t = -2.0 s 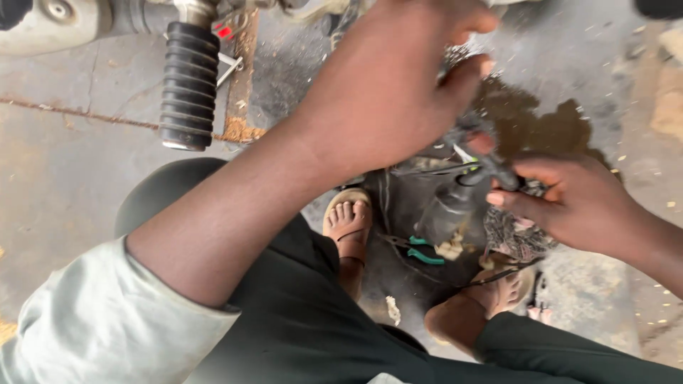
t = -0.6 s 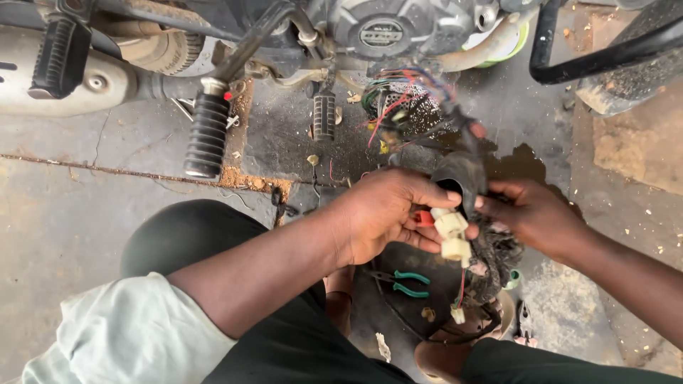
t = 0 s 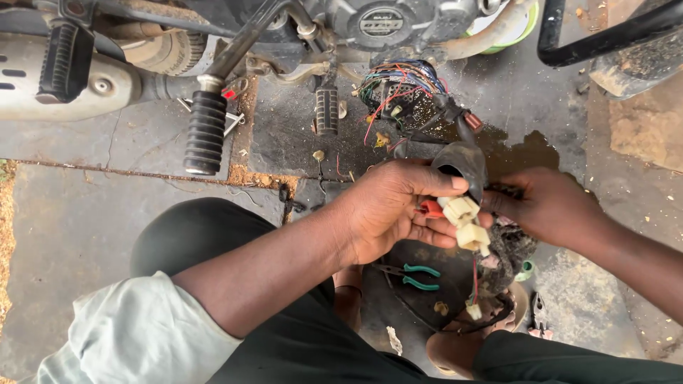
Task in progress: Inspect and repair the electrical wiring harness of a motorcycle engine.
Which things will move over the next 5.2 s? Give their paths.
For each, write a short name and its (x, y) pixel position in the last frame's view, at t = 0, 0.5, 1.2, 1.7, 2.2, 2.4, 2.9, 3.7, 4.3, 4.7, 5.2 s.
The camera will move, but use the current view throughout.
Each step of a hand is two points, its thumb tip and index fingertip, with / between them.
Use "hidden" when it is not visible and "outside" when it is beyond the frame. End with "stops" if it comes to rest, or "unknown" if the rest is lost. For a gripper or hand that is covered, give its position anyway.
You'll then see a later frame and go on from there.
black wiring harness with coloured wires and connectors: (463, 155) (457, 150) (431, 163) (435, 167) (440, 172) (410, 177) (412, 171) (425, 141) (441, 153) (461, 187) (429, 168)
dirty grey and pink rag: (506, 254) (509, 281) (495, 241) hidden hidden hidden (600, 172) (466, 166) (477, 165) (538, 151) (444, 240)
left hand: (459, 180)/(475, 199) (460, 208)/(442, 139) (415, 214)/(427, 145) (420, 187)/(388, 163) (397, 121)/(349, 141) (433, 156)/(406, 161) (435, 182)/(426, 161) (463, 139)/(456, 138) (456, 192)/(452, 180) (480, 218)/(456, 203) (442, 174)/(432, 167)
right hand: (480, 198)/(485, 200) (461, 258)/(467, 237) (476, 254)/(468, 219) (494, 249)/(493, 214) (472, 256)/(474, 225) (422, 259)/(421, 234) (543, 173)/(516, 156) (444, 189)/(461, 158) (483, 164)/(478, 137) (569, 111)/(556, 108) (453, 243)/(442, 216)

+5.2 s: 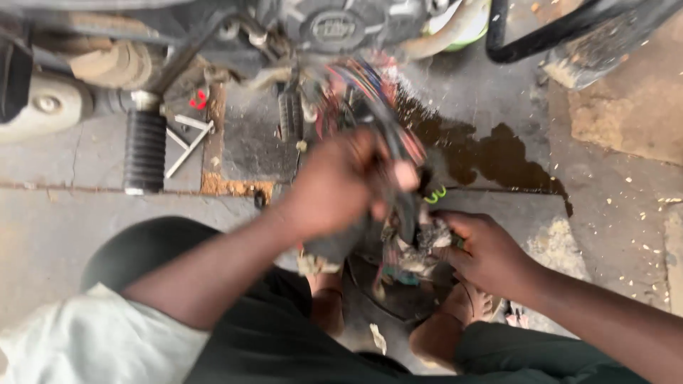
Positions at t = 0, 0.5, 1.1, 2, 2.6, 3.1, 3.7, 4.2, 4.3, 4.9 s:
black wiring harness with coloured wires and connectors: (397, 176) (435, 184) (416, 170) (389, 144) (402, 131) (356, 131) (345, 114) (354, 122) (347, 128) (333, 139)
dirty grey and pink rag: (422, 243) (457, 276) (447, 270) (517, 189) (436, 200) (472, 194) (446, 231) (425, 261) (423, 279) (456, 258)
left hand: (409, 181)/(401, 174) (449, 200)/(450, 192) (440, 175)/(441, 168) (410, 123)/(389, 136) (415, 127)/(405, 139) (363, 88)/(370, 107) (341, 65)/(341, 82) (343, 70)/(350, 92) (340, 76)/(349, 89) (328, 102)/(330, 93)
right hand: (431, 245)/(419, 220) (451, 231)/(411, 213) (440, 222)/(420, 223) (498, 189)/(496, 154) (409, 203)/(420, 193) (469, 155)/(464, 157) unknown

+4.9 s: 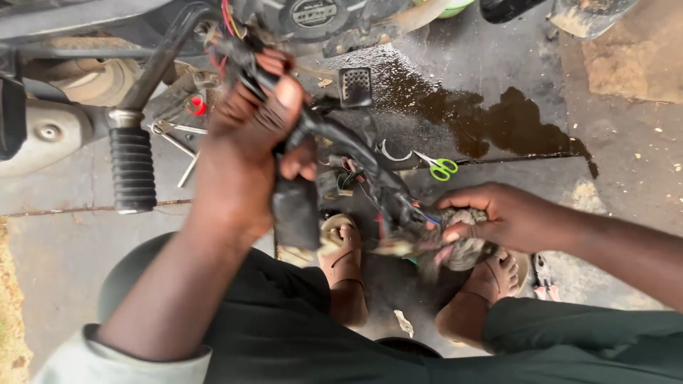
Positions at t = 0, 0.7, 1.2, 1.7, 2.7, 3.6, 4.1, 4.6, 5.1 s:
black wiring harness with coloured wires and connectors: (315, 128) (354, 110) (287, 94) (297, 88) (277, 129) (277, 126) (269, 121) (322, 156) (353, 177)
dirty grey and pink rag: (461, 240) (436, 205) (463, 199) (491, 206) (593, 116) (497, 148) (459, 238) (464, 167) (442, 186)
left hand: (297, 89)/(299, 79) (314, 65)/(314, 58) (245, 47)/(257, 66) (390, 161)/(429, 121) (394, 162)/(402, 151) (375, 168)/(406, 153) (339, 131)/(371, 111) (349, 102)/(353, 94) (407, 147)/(353, 173)
right hand: (442, 235)/(422, 208) (445, 206)/(411, 172) (460, 190)/(441, 161) (469, 180)/(461, 171) (580, 45)/(550, 53) (492, 112)/(482, 107) (409, 233)/(409, 214) (475, 163)/(457, 141) (470, 149)/(439, 135)

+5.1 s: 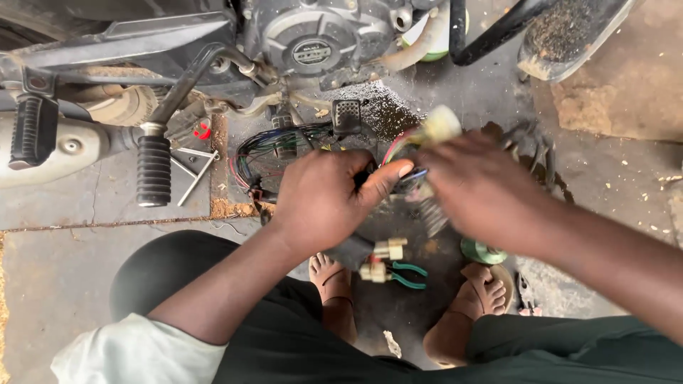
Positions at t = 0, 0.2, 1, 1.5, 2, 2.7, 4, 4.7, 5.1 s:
black wiring harness with coloured wires and connectors: (352, 197) (348, 191) (356, 199) (349, 194) (336, 185) (343, 205) (343, 207) (348, 210) (358, 223)
dirty grey and pink rag: (432, 208) (469, 166) (464, 164) (414, 176) (519, 96) (407, 207) (435, 181) (395, 214) (414, 224)
left hand: (401, 172)/(352, 194) (366, 138)/(351, 183) (370, 150)/(372, 191) (341, 143)/(352, 151) (327, 134)/(343, 165) (335, 144)/(345, 184) (349, 147)/(338, 199) (343, 157)/(326, 196) (366, 168)/(341, 208)
right hand: (457, 176)/(429, 162) (491, 152)/(459, 134) (466, 154)/(442, 129) (426, 182)/(405, 148) (547, 113)/(524, 103) (416, 189)/(407, 171) (448, 187)/(423, 147) (429, 206)/(407, 184) (435, 222)/(419, 194)

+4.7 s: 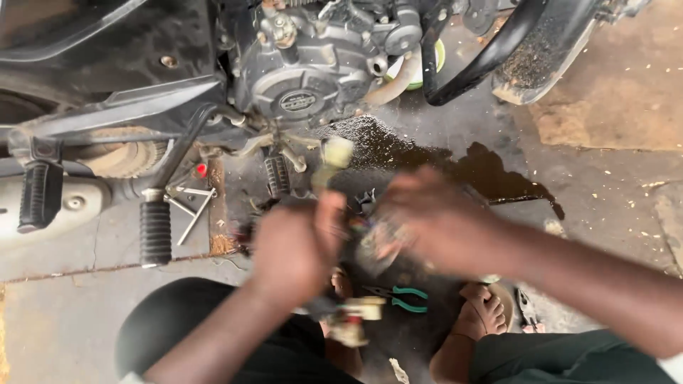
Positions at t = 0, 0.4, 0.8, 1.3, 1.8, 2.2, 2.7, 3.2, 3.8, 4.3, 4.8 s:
black wiring harness with coloured wires and connectors: (336, 240) (347, 251) (353, 215) (343, 214) (346, 220) (365, 214) (349, 204) (356, 211) (384, 230) (372, 225) (383, 224)
dirty grey and pink rag: (382, 240) (401, 248) (436, 204) (489, 165) (448, 199) (503, 117) (418, 208) (400, 233) (464, 160) (443, 229) (431, 200)
left hand: (326, 192)/(313, 229) (349, 200)/(329, 239) (344, 218)/(343, 199) (336, 223)/(332, 232) (350, 238)/(345, 236) (365, 212)/(358, 231) (356, 190)/(363, 212) (355, 200)/(357, 219) (389, 266)/(387, 220) (391, 254)/(367, 242) (399, 253)/(381, 239)
right hand: (414, 230)/(391, 211) (421, 245)/(404, 219) (429, 210)/(425, 189) (513, 175)/(501, 175) (463, 215)/(452, 205) (498, 138)/(498, 139) (453, 211)/(410, 222) (398, 268)/(385, 225) (469, 140)/(466, 144) (463, 228)/(405, 217) (445, 206)/(416, 180)

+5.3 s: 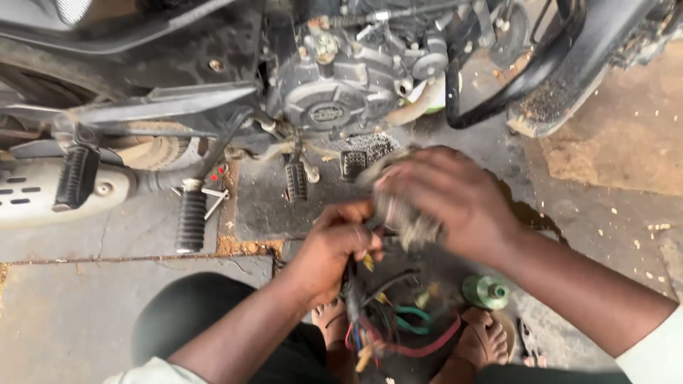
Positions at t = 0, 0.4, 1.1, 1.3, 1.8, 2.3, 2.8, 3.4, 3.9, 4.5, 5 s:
black wiring harness with coloured wires and connectors: (365, 240) (358, 247) (353, 205) (346, 198) (355, 210) (338, 180) (359, 166) (363, 160) (349, 185) (331, 176) (331, 180)
dirty grey and pink rag: (403, 208) (380, 201) (414, 126) (503, 60) (378, 153) (374, 181) (359, 214) (350, 185) (389, 164) (355, 200) (374, 162)
left hand: (373, 236)/(387, 224) (384, 233)/(380, 232) (358, 185)/(363, 204) (355, 183)/(360, 202) (325, 154)/(373, 168) (320, 145)/(335, 141) (347, 151)/(349, 136) (355, 181)/(287, 119) (346, 208)/(303, 127) (326, 173)/(299, 119) (344, 179)/(335, 174)
right hand: (427, 189)/(391, 175) (369, 217)/(366, 186) (396, 147)/(392, 151) (490, 94)/(467, 92) (381, 189)/(361, 189) (370, 205)/(352, 187) (356, 185)/(355, 179) (357, 169)/(351, 128) (392, 124)/(380, 120) (340, 196)/(338, 163) (384, 140)/(381, 120)

